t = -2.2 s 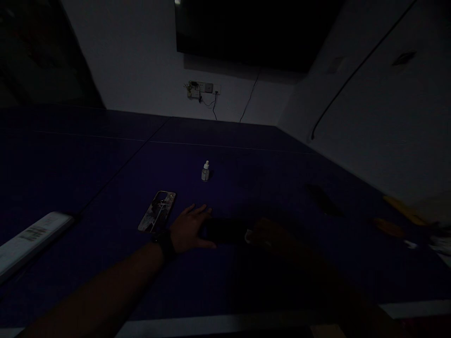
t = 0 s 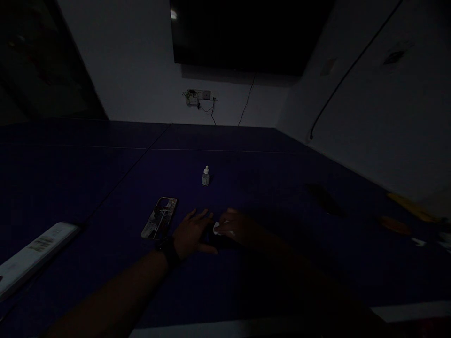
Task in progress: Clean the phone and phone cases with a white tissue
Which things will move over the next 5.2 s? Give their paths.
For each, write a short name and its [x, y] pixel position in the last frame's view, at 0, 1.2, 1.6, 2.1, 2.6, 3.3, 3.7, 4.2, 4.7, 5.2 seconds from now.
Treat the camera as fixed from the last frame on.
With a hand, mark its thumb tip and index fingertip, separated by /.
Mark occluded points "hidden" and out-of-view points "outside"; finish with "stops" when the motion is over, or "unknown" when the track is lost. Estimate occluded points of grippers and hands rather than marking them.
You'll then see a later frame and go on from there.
white tissue: [218, 228] [224, 227] [242, 228] [226, 227] [228, 240] [251, 243] [213, 240] [243, 229] [224, 227] [230, 228]
right hand: [219, 233]/[215, 235] [226, 230]/[222, 233] [244, 232]/[238, 235] [227, 230]/[223, 233] [230, 244]/[226, 247] [255, 247]/[246, 250] [214, 247]/[213, 249] [247, 233]/[239, 236] [227, 231]/[222, 235] [234, 231]/[228, 235]

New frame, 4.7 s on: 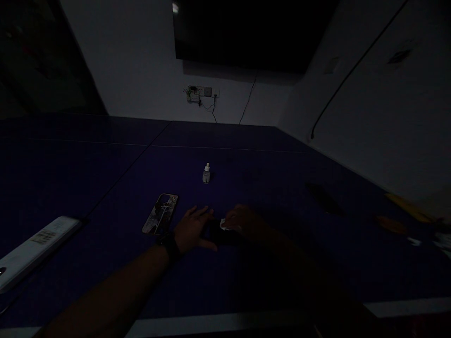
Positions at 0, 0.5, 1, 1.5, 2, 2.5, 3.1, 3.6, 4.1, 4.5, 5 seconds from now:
blue smartphone: [228, 232] [228, 232] [228, 232] [228, 231] [226, 232] [227, 231] [228, 232] [225, 233] [227, 230] [228, 231] [232, 223]
white tissue: [223, 223] [230, 225] [237, 225] [251, 222] [207, 234] [246, 236] [249, 240] [214, 240] [269, 228] [257, 228] [253, 232]
left hand: [217, 256]/[216, 220] [219, 252]/[216, 221] [218, 254]/[216, 221] [218, 254]/[216, 221] [216, 254]/[216, 221] [218, 252]/[216, 221] [218, 253]/[216, 221] [217, 252]/[216, 220] [216, 253]/[216, 219] [212, 248]/[217, 217] [213, 223]/[212, 219]
right hand: [226, 227]/[221, 231] [233, 228]/[228, 232] [241, 227]/[235, 232] [255, 225]/[247, 229] [209, 241]/[205, 242] [249, 242]/[243, 246] [252, 246]/[246, 248] [214, 246]/[214, 251] [268, 232]/[261, 228] [250, 247]/[243, 221] [251, 225]/[243, 222]

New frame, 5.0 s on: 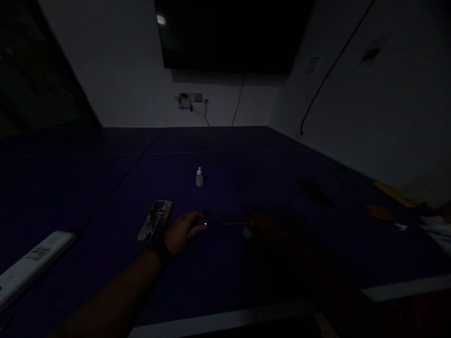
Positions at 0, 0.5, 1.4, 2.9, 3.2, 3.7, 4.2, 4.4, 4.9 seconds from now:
blue smartphone: [225, 223] [226, 224] [224, 230] stops
white tissue: [247, 231] [248, 228] [259, 224] [234, 221] [207, 226] [217, 223] [235, 226] [217, 230] [221, 236]
left hand: [206, 225]/[206, 221] [208, 236]/[209, 213] [207, 246]/[210, 224] [210, 251]/[209, 223] stops
right hand: [245, 224]/[238, 222] [239, 220]/[239, 221] [254, 212]/[253, 218] [241, 225]/[231, 228] [214, 231]/[208, 232] [222, 227]/[216, 231] [237, 229]/[228, 229] [222, 237]/[216, 237] [221, 236]/[219, 240]

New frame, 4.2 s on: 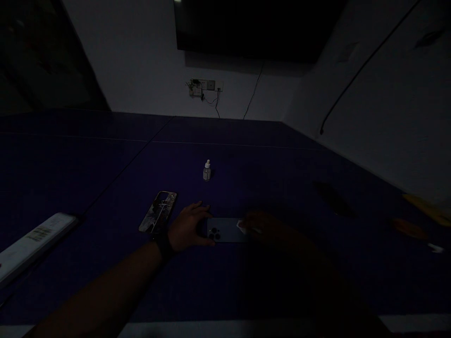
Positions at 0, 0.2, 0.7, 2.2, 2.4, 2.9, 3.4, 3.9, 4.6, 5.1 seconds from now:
white tissue: [242, 226] [222, 229] [225, 235] [226, 222] [228, 239] [235, 231] [251, 228] [242, 225] [226, 226] [235, 227]
left hand: [212, 249]/[214, 220] [212, 249]/[213, 220] [213, 249]/[213, 220] [213, 249]/[214, 220] [214, 249]/[214, 220] [213, 248]/[214, 219] [220, 256]/[219, 219] [221, 254]/[222, 224] stops
right hand: [243, 230]/[234, 229] [227, 236]/[221, 235] [226, 235]/[223, 238] [225, 224]/[221, 224] [226, 237]/[223, 238] [235, 235]/[232, 238] [255, 234]/[246, 231] [242, 227]/[236, 230] [228, 229]/[226, 232] [236, 230]/[234, 234]

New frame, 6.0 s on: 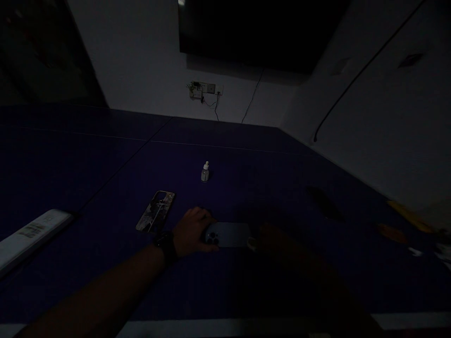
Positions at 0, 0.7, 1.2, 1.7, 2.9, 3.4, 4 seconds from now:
blue smartphone: [228, 235] [226, 235] [219, 233] [221, 233] [240, 237] [238, 240] [234, 246]
white tissue: [252, 244] [235, 235] [216, 241] [223, 241] [253, 233] [253, 216] [243, 243]
left hand: [217, 253]/[218, 225] [215, 253]/[210, 226] [215, 251]/[210, 226] [214, 248]/[211, 227] [228, 256]/[238, 224] [245, 272]/[240, 228] [238, 270]/[236, 225]
right hand: [250, 245]/[247, 250] [237, 237]/[231, 239] [220, 243]/[215, 242] [228, 241]/[221, 244] [247, 253]/[245, 227] [258, 221]/[250, 216] [255, 249]/[244, 244]

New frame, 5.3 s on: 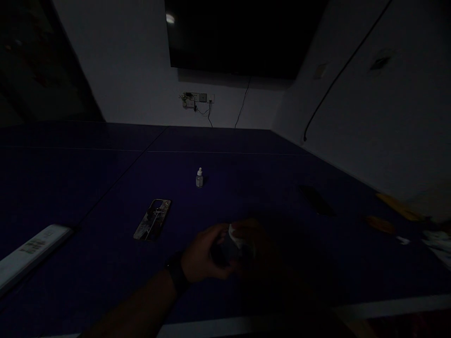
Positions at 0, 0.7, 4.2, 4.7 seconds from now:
white tissue: [235, 238] [236, 236] hidden [233, 252]

